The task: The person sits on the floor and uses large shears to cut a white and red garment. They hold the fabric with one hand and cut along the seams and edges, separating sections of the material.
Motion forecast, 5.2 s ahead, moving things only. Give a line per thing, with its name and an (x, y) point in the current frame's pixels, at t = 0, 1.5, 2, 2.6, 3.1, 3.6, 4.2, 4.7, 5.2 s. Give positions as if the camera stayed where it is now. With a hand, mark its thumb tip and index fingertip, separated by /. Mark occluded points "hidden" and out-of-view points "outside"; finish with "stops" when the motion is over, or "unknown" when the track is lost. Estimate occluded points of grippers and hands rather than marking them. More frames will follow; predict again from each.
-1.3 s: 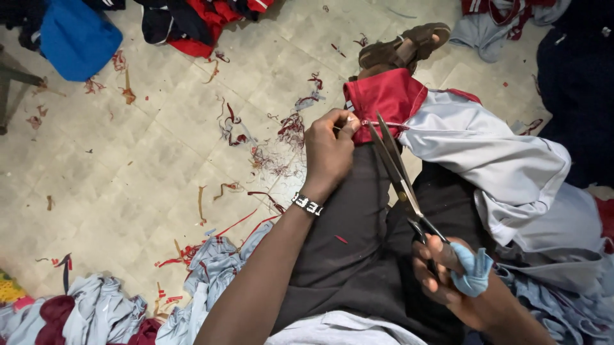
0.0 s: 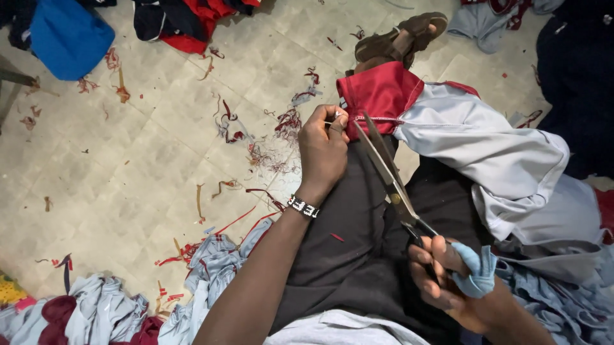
large metal shears with blue cloth-wrapped handle: (400, 201) (422, 183) (403, 198) (393, 199) (392, 186) (417, 99) (440, 61) (447, 62) (448, 60)
white and red garment: (460, 142) (464, 141) (461, 140) (463, 139) (461, 139) (466, 142) (469, 139) (474, 140) (475, 138)
left hand: (341, 121)/(347, 119) (294, 113)/(296, 112) (354, 125)/(356, 119) (337, 119)/(344, 117) (293, 113)/(300, 117) (357, 127)/(350, 121) (381, 113)/(392, 74) (366, 109)/(381, 98) (373, 113)/(374, 110)
right hand: (437, 239)/(430, 265) (436, 237)/(438, 261) (438, 245)/(426, 266) (432, 241)/(433, 273) (412, 235)/(399, 253) (386, 175)/(401, 164) (392, 134)/(408, 127) (397, 125)/(413, 126) (394, 123)/(414, 126)

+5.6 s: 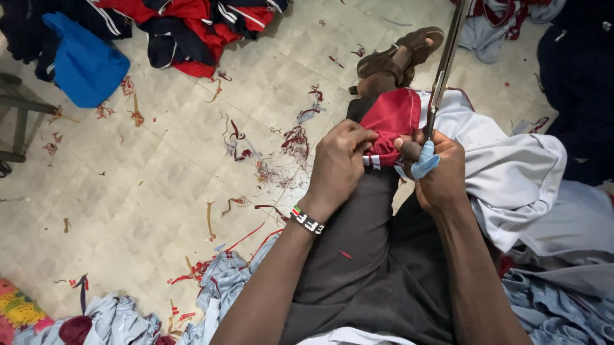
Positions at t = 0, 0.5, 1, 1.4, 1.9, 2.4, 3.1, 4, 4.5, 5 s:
large metal shears with blue cloth-wrapped handle: (439, 84) (427, 86) (414, 209) (399, 206) (398, 209) (424, 114) (421, 127) (410, 174) (396, 173) (394, 176)
white and red garment: (470, 151) (471, 152) (458, 151) (461, 150) (458, 148) (458, 144) (459, 150) (452, 136) stops
left hand: (372, 142)/(379, 139) (359, 133)/(365, 138) (355, 133)/(360, 139) (354, 136)/(359, 138) (349, 134)/(353, 132) (248, 116)/(261, 129) (355, 131)/(351, 145) (360, 146)/(347, 85) (364, 162)/(346, 84) (361, 162)/(350, 99)
right hand: (394, 142)/(412, 142) (394, 148)/(412, 148) (442, 266)/(452, 282) (444, 246)/(423, 269) (428, 253)/(428, 285) (401, 171)/(426, 177) (382, 190)/(403, 182) (401, 240)/(433, 232) (386, 239)/(420, 223) (384, 244)/(418, 229)

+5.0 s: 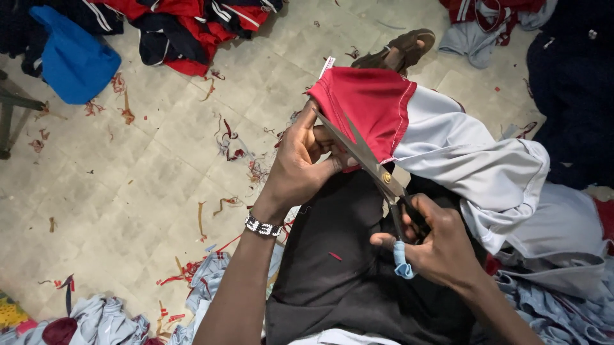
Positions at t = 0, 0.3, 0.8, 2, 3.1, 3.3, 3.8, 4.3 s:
large metal shears with blue cloth-wrapped handle: (387, 178) (385, 180) (387, 179) (400, 196) (391, 187) (396, 193) stops
left hand: (354, 163)/(344, 100) (354, 166)/(343, 97) (352, 161)/(348, 117) (346, 149)/(346, 119) (358, 166)/(351, 118) (346, 151)/(351, 116) (355, 167)/(355, 110) (367, 174)/(360, 119)
right hand: (375, 245)/(409, 231) (376, 248)/(407, 239) (378, 245)/(411, 233) (396, 263)/(429, 258) (387, 255)/(419, 250) (390, 260)/(425, 255) stops

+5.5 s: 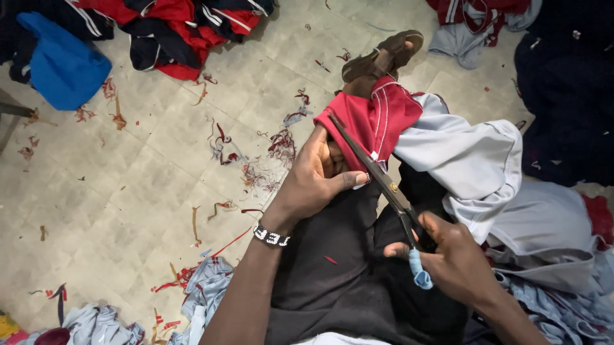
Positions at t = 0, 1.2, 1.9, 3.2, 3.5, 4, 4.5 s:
large metal shears with blue cloth-wrapped handle: (392, 190) (427, 201) (566, 192) (423, 166) (418, 174) (408, 182) (402, 179)
white and red garment: (436, 142) (421, 146) (417, 159) (398, 203) (398, 201) (391, 200) (391, 200)
left hand: (364, 181)/(357, 127) (339, 172)/(336, 123) (321, 155)/(313, 167) (363, 106)/(369, 113) (364, 120)/(367, 116) (353, 113)/(357, 115) (357, 122)/(362, 123)
right hand: (389, 256)/(419, 255) (427, 264)/(460, 263) (527, 251)/(542, 235) (447, 194)/(439, 218) (449, 209)/(450, 239) (445, 217)/(447, 238) (436, 213)/(433, 232)

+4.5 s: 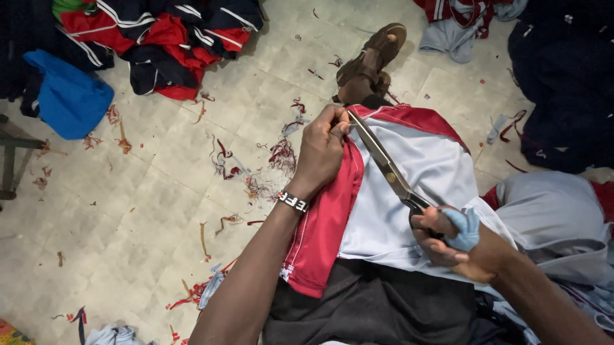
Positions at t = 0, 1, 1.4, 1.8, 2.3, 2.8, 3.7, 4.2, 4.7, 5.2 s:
large metal shears with blue cloth-wrapped handle: (393, 177) (391, 183) (391, 186) (393, 188) (389, 184) (415, 168) (406, 178) (393, 176) (416, 161) (532, 86)
white and red garment: (386, 199) (384, 198) (382, 199) (381, 199) (382, 199) (386, 199) (387, 202) (384, 203) (385, 198) (449, 204)
left hand: (344, 126)/(348, 126) (324, 116)/(324, 113) (327, 132)/(328, 133) (321, 128)/(327, 130) (325, 129)/(331, 131) (290, 114)/(292, 116) (354, 110)/(352, 113) (352, 114)/(351, 117) (293, 127)/(285, 122) (436, 186)/(441, 178)
right hand: (430, 208)/(429, 228) (423, 223)/(422, 225) (431, 215)/(432, 232) (439, 214)/(446, 239) (427, 218)/(424, 236) (461, 193)/(448, 222) (453, 200)/(442, 229) (435, 203)/(423, 224) (422, 208)/(420, 220) (466, 176)/(486, 169)

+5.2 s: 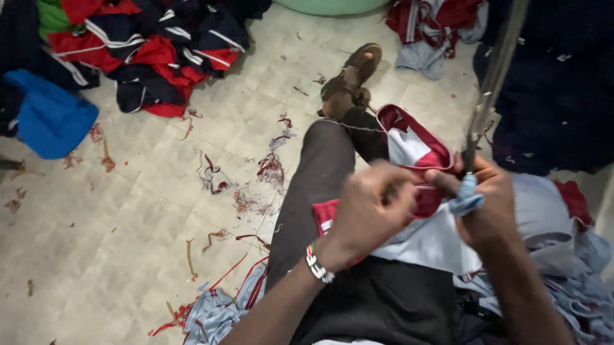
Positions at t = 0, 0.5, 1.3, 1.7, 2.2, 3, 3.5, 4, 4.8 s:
large metal shears with blue cloth-wrapped handle: (483, 101) (596, 78) (480, 173) (441, 224) (437, 192) (435, 136) (440, 197) (430, 238) (480, 231)
white and red garment: (422, 206) (468, 194) (424, 171) (421, 169) (408, 169) (425, 164) (428, 158) (428, 158) (457, 160)
left hand: (409, 190)/(413, 182) (411, 160)/(422, 130) (407, 166)/(413, 164) (386, 152)/(390, 152) (361, 142)/(365, 141) (367, 176)/(373, 172) (368, 180)/(368, 179) (368, 176)/(369, 176) (448, 199)/(453, 184)
right hand: (435, 181)/(452, 174) (520, 150)/(545, 152) (458, 226)/(467, 223) (470, 265)/(479, 290) (428, 241)/(434, 245) (414, 181)/(435, 185) (458, 255)/(460, 252) (464, 289)/(461, 291) (489, 288)/(489, 295)

